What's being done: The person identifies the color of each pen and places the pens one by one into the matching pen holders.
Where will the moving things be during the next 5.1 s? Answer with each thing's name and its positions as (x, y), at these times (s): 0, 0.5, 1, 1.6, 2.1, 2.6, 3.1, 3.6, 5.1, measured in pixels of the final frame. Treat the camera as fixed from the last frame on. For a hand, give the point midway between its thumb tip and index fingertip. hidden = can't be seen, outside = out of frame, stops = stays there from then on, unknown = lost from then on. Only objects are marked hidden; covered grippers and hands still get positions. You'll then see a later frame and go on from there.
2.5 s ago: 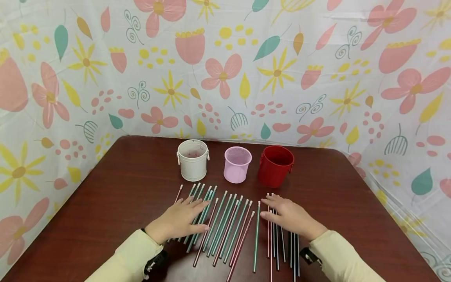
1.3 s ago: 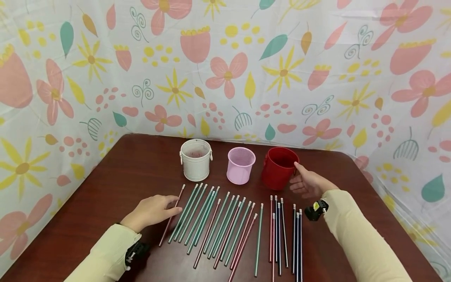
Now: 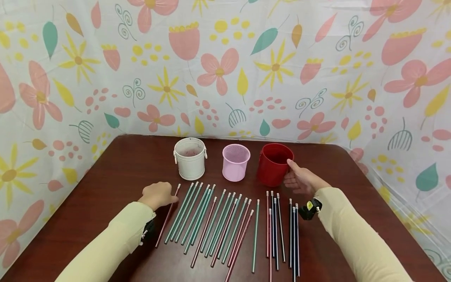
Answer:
red pencil with eraser: (168, 215) (166, 217) (177, 199) (169, 157) (161, 142) (168, 132) (172, 141) (175, 147) (178, 151)
left hand: (179, 201) (179, 204) (187, 187) (175, 155) (166, 140) (174, 130) (176, 137) (179, 144) (182, 150)

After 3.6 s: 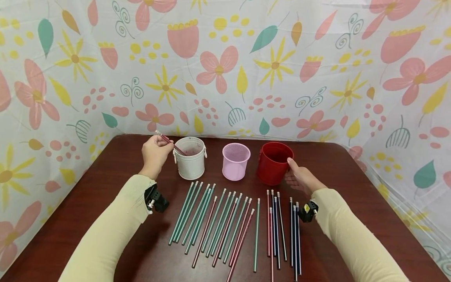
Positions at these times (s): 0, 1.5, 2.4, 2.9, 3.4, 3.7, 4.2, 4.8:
teal pencil with eraser: (181, 213) (181, 213) (181, 213) (181, 213) (181, 213) (181, 213) (181, 214) (180, 202)
left hand: (178, 143) (181, 150) (181, 150) (188, 175) (193, 198) (196, 199) (196, 202) (197, 195)

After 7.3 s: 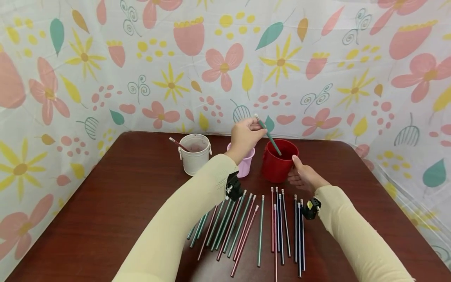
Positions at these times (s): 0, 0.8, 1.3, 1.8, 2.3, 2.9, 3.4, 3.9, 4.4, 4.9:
teal pencil with eraser: (268, 136) (274, 152) stops
teal pencil with eraser: (191, 207) (191, 207) (191, 207) (191, 207) (191, 207) (191, 207) (191, 207) (191, 207) (187, 211) (192, 197)
left hand: (273, 127) (280, 141) (280, 148) (281, 153) (277, 156) (249, 178) (209, 187) (203, 196) (203, 199) (207, 187)

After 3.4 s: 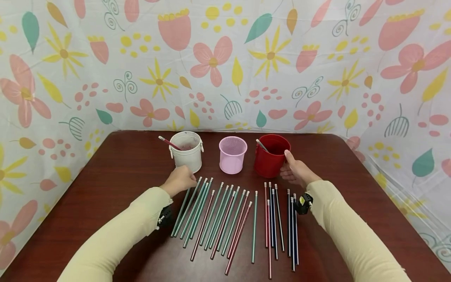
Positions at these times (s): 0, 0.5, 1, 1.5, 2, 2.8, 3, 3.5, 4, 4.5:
teal pencil with eraser: (182, 208) (182, 208) (179, 211) (184, 196) (186, 182) (190, 159) (188, 150) (206, 134) (229, 128) (247, 131)
left hand: (201, 185) (195, 194) (195, 198) (199, 186) (197, 173) (197, 156) (195, 147) (212, 130) (236, 125) (254, 128)

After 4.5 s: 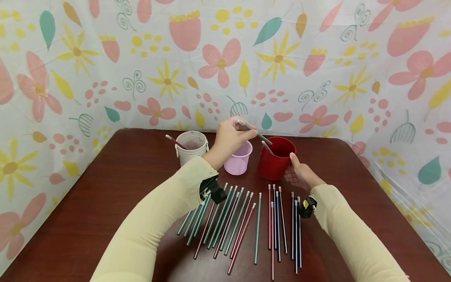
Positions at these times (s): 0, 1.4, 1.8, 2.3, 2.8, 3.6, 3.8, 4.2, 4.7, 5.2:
teal pencil with eraser: (255, 132) (270, 147) (275, 150) (276, 152) (273, 153) stops
teal pencil with eraser: (187, 218) (187, 218) (187, 218) (187, 218) (187, 218) (187, 218) (187, 218) (187, 218) (187, 218) (196, 206)
left hand: (262, 130) (275, 140) (279, 145) (281, 148) (275, 151) (268, 161) (261, 166) (230, 178) (208, 190) (205, 195)

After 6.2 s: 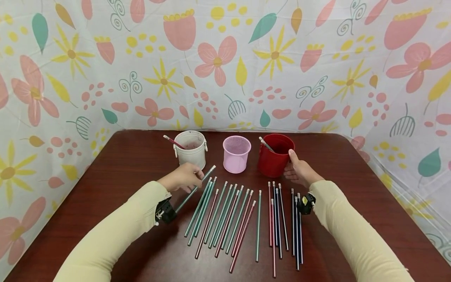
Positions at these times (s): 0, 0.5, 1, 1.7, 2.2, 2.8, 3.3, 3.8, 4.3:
teal pencil with eraser: (194, 190) (191, 182) (187, 157) (201, 143) (234, 136) (254, 136) (270, 143) (272, 147) (275, 150)
left hand: (209, 184) (203, 173) (194, 153) (207, 138) (236, 132) (261, 131) (274, 139) (274, 142) (278, 149)

